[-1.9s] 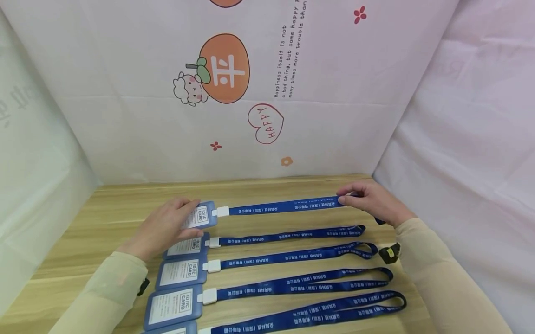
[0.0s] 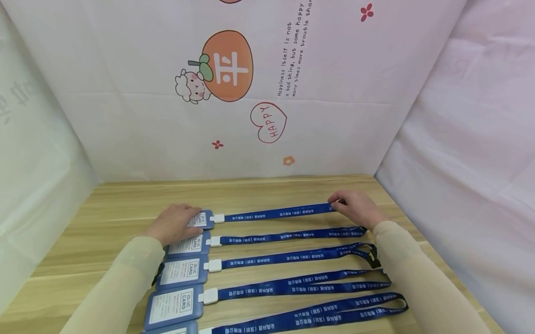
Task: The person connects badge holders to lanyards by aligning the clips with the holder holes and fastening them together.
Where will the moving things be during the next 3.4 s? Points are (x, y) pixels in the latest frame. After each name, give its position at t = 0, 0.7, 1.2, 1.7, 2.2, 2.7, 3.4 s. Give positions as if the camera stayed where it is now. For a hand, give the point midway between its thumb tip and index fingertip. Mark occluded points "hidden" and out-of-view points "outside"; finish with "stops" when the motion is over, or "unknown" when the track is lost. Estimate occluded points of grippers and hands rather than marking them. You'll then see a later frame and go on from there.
left hand: (206, 220) (208, 222) (207, 230) stops
right hand: (335, 204) (333, 207) (336, 208) (343, 209) (348, 206) (353, 205) (354, 207)

